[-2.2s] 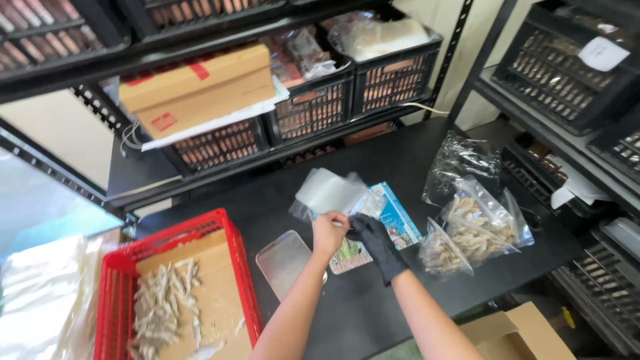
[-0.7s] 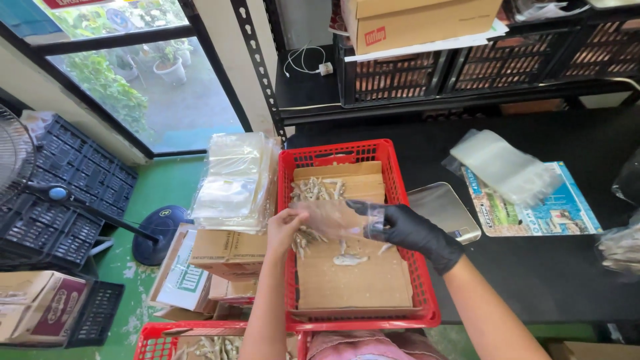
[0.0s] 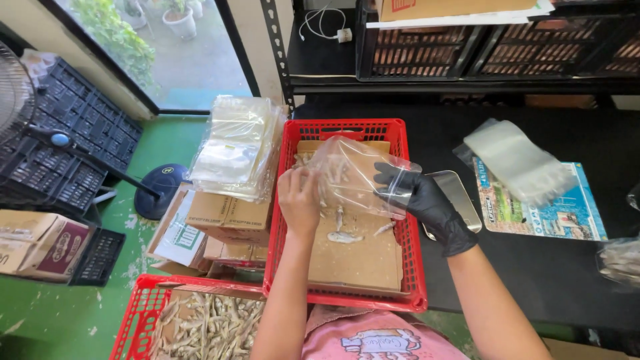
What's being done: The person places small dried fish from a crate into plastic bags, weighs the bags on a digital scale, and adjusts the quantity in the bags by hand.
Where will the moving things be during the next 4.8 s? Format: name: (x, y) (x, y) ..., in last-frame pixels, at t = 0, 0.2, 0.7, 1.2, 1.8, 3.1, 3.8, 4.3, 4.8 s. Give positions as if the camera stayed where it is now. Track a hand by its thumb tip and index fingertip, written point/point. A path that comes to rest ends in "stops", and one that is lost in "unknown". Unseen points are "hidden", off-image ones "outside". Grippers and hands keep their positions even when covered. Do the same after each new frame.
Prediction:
clear plastic zip bag: (362, 178) (360, 177) (342, 207) (346, 218) (307, 221) (313, 210) (310, 199) stops
left hand: (318, 174)/(317, 175) (313, 175)/(318, 173) (382, 249)/(387, 185) (372, 247)/(355, 190) (319, 228)/(294, 219) (334, 223)/(306, 205) (329, 211)/(301, 198) (329, 211)/(301, 198) (328, 209)/(297, 194)
right hand: (372, 194)/(375, 176) (379, 194)/(379, 177) (367, 205)/(361, 191) (352, 234)/(343, 225) (373, 221)/(377, 218) (346, 169)/(351, 168) (344, 192)/(343, 177) (334, 200)/(341, 184) (345, 180)/(350, 168)

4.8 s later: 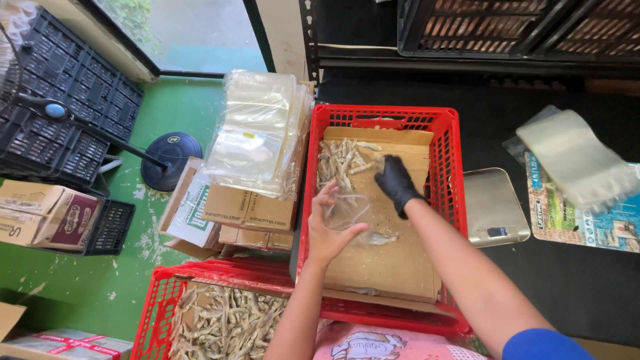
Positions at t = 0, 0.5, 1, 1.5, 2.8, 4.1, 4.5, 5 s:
clear plastic zip bag: (347, 213) (348, 210) (347, 211) (348, 215) (414, 222) (376, 220) (381, 216) (393, 219)
handful of small dried fish: hidden (359, 156) (352, 158) (383, 165) hidden (372, 227) (377, 221) (389, 224)
left hand: (369, 227)/(334, 206) (369, 225)/(335, 205) (370, 226)/(334, 207) (371, 234)/(329, 202) (432, 242)/(398, 210) (402, 229)/(359, 210) (411, 231)/(368, 215) (426, 237)/(382, 213)
right hand: (375, 175)/(381, 160) (368, 157)/(369, 142) (352, 166)/(359, 153) (376, 172)/(377, 161) (410, 210)/(397, 200) (410, 249)/(417, 248) (415, 246)/(425, 251) (413, 219)/(411, 197)

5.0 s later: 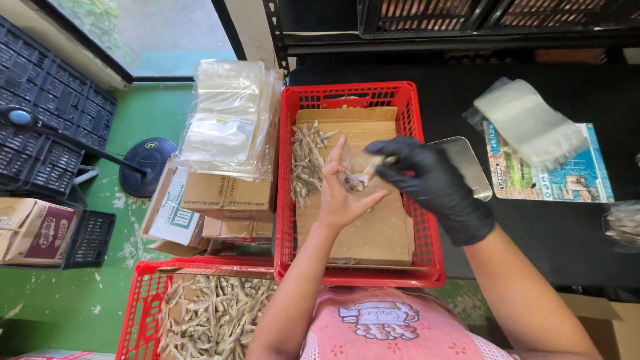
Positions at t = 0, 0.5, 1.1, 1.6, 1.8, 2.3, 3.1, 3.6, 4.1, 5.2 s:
clear plastic zip bag: (358, 177) (362, 192) (359, 141) (355, 147) (350, 152) (334, 192) (318, 208) (338, 215) stops
handful of small dried fish: (355, 182) (362, 201) (337, 149) (337, 156) (338, 162) (311, 199) (315, 216) hidden hidden hidden
left hand: (390, 191)/(347, 172) (336, 180)/(319, 127) (286, 171)/(286, 152) (289, 169)/(288, 148) (315, 164)/(271, 155) (383, 199)/(362, 154) (342, 214)/(298, 191) (359, 229)/(330, 197) stops
right hand: (374, 171)/(371, 150) (369, 181)/(386, 177) (408, 128)/(406, 136) (405, 135)/(401, 134) (400, 136)/(393, 133) (375, 168)/(360, 167) (306, 191)/(299, 174) (291, 202)/(291, 187) (306, 194)/(302, 185) (310, 175)/(303, 173)

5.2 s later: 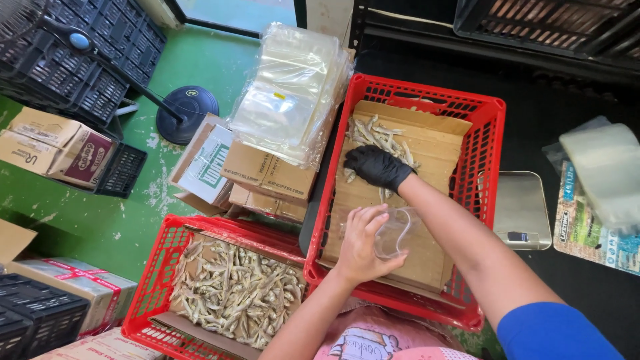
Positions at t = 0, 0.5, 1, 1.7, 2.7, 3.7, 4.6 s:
clear plastic zip bag: (388, 232) (389, 230) (386, 229) (379, 210) (419, 193) (438, 194) (465, 195)
handful of small dried fish: (385, 145) (375, 145) (361, 130) (396, 144) (493, 224) (446, 202) (459, 202)
left hand: (407, 252)/(390, 215) (408, 251)/(389, 214) (406, 245)/(383, 211) (402, 229)/(363, 191) (460, 221)/(486, 175) (399, 171)/(391, 154) (425, 182)/(416, 152)
right hand: (355, 171)/(348, 166) (366, 160)/(369, 147) (353, 140)/(368, 119) (384, 149)/(388, 145) (462, 218)/(446, 204) (464, 212)/(449, 188) (501, 193)/(475, 171)

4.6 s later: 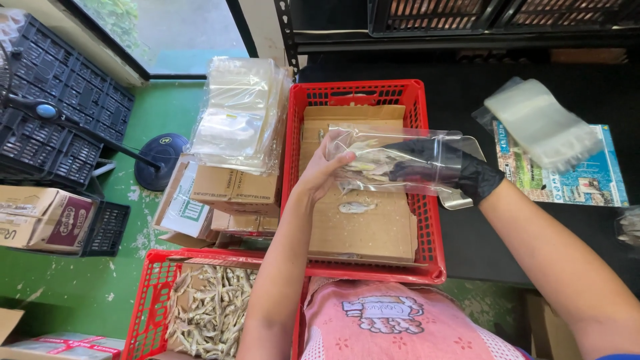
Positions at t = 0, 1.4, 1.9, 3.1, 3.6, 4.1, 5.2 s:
clear plastic zip bag: (390, 160) (345, 171) (353, 187) (333, 172) (325, 181) (323, 178) (317, 169)
handful of small dried fish: hidden hidden hidden (311, 89) (311, 89) (311, 89) (333, 118)
left hand: (354, 156)/(345, 135) (319, 181)/(309, 179) (319, 197)/(314, 192) (301, 180)/(319, 181) (300, 186)/(318, 188) stops
right hand: (412, 148)/(392, 138) (396, 125)/(387, 117) (313, 133)/(302, 119) (327, 124)/(323, 116) (325, 116)/(328, 122) (346, 122)/(339, 113) (354, 152)/(355, 145)

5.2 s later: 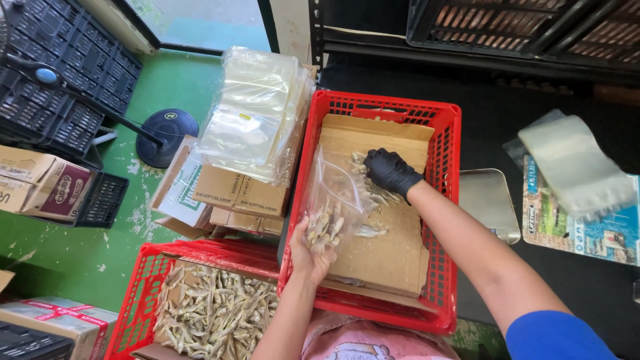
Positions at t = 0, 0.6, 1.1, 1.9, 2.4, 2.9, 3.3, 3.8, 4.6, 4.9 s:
clear plastic zip bag: (332, 200) (334, 210) (336, 212) (336, 211) (365, 206) (388, 212) (409, 222) (414, 232) (416, 224) (410, 225)
handful of small dried fish: (364, 168) (404, 183) (397, 193) (393, 206) outside outside outside outside (468, 321) (448, 300)
left hand: (308, 216)/(327, 215) (309, 214)/(329, 213) (310, 219)/(327, 217) (310, 217)/(325, 217) (331, 219)/(317, 205) (360, 220)/(338, 194) (384, 224)/(364, 202) (386, 230)/(364, 205) (385, 232)/(366, 206) (368, 208)/(366, 195)
right hand: (370, 175)/(371, 167) (394, 175)/(396, 159) (398, 171)/(394, 155) (400, 193)/(393, 178) (425, 206)/(423, 199) (454, 235)/(456, 229) (479, 240)/(465, 221) (469, 247)/(463, 249) (450, 225)/(438, 213) (448, 220)/(435, 211)

